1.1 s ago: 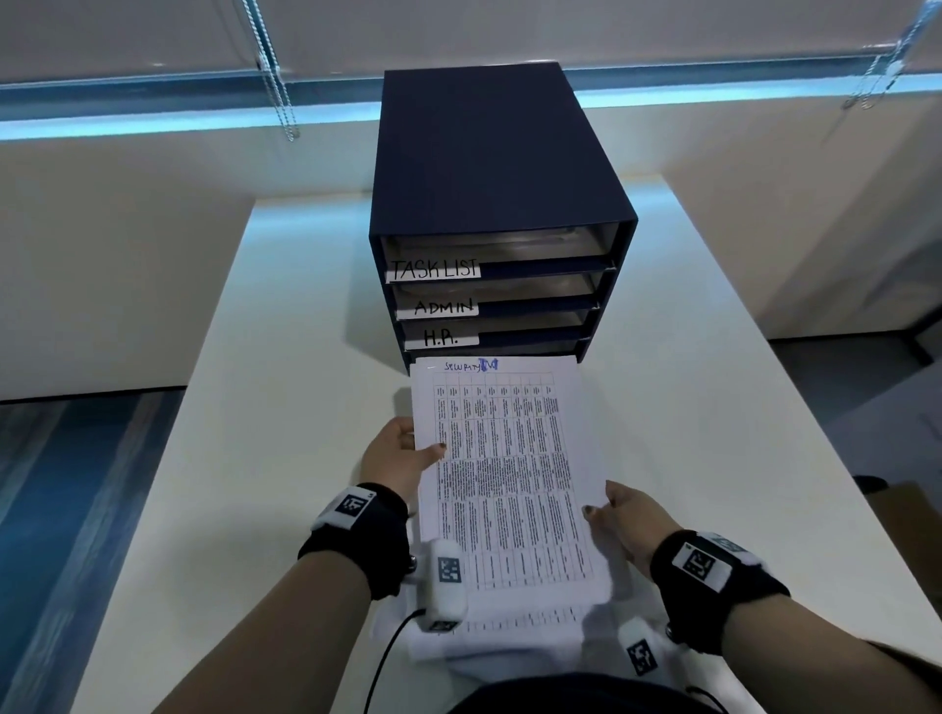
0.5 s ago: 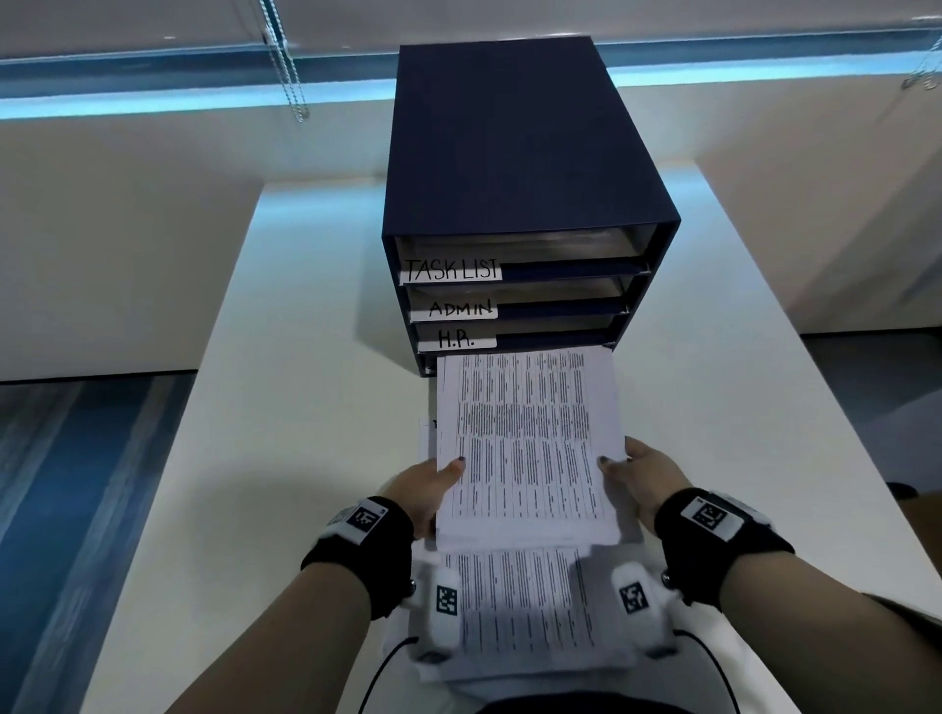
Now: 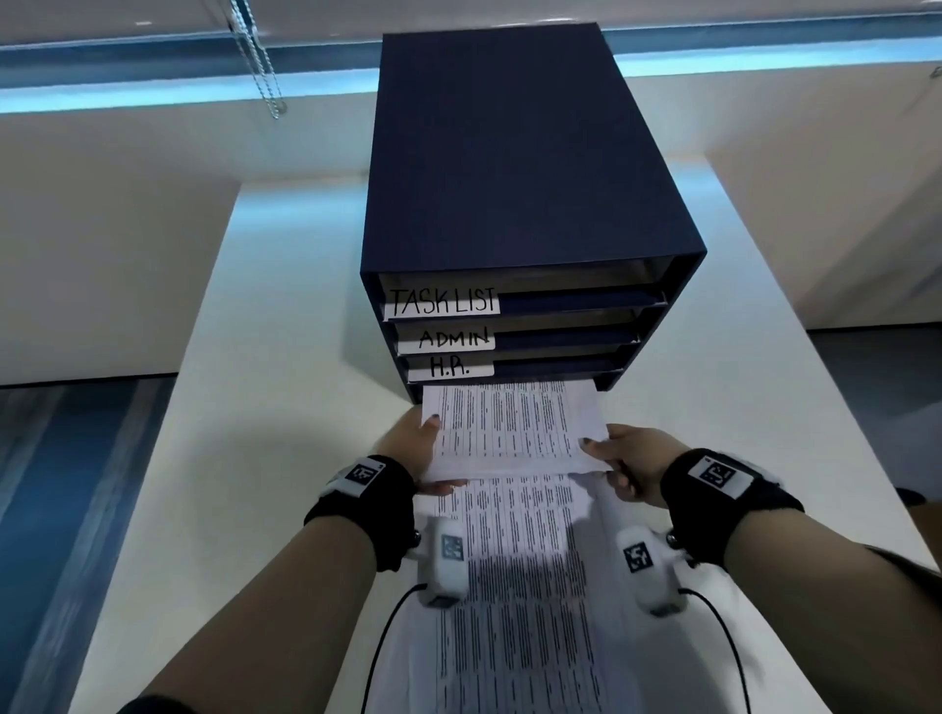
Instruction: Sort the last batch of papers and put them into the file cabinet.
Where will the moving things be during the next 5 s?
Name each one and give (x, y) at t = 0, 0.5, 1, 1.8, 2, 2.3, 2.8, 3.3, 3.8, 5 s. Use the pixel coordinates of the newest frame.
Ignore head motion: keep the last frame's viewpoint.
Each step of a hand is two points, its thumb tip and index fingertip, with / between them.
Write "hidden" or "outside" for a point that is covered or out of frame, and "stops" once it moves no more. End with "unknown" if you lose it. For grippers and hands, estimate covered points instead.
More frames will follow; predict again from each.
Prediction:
printed sheet headed Task List: (515, 596) (515, 596) (515, 596) (529, 579) (537, 579) (556, 555) (528, 559) (532, 425) (512, 358) hidden
left hand: (438, 415)/(436, 412) (484, 407)/(470, 379) (405, 443)/(419, 428) (468, 580)/(470, 562) (479, 579)/(478, 569) (466, 592)/(471, 572) (409, 597)/(439, 585) (477, 529)/(461, 487) (443, 438)/(431, 404) (464, 327)/(451, 279)
right hand: (583, 447)/(591, 448) (565, 385)/(562, 367) (586, 425)/(577, 424) (631, 550)/(634, 529) (635, 581)/(649, 582) (687, 556)/(676, 551) (630, 584)/(620, 573) (647, 445)/(634, 432) (632, 415)/(614, 393) (585, 291)/(571, 279)

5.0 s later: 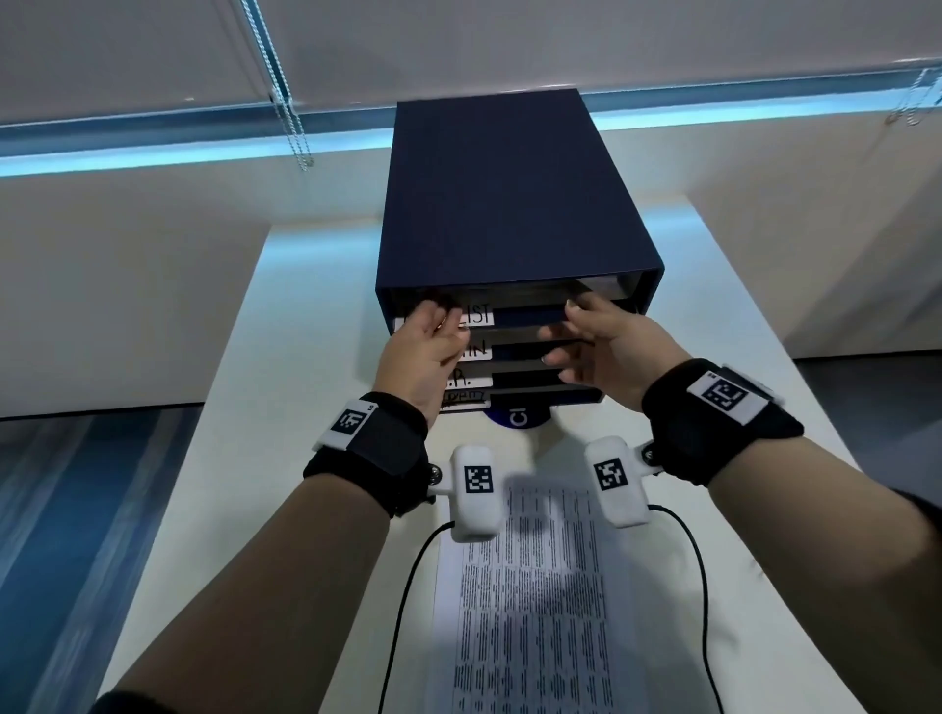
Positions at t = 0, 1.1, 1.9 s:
printed sheet headed H.R.: (533, 593) (521, 567) (520, 427)
left hand: (461, 340)/(451, 301) (444, 508)/(446, 499) (446, 479)/(452, 477)
right hand: (564, 307)/(552, 297) (612, 541)/(645, 560) (587, 431)/(579, 428)

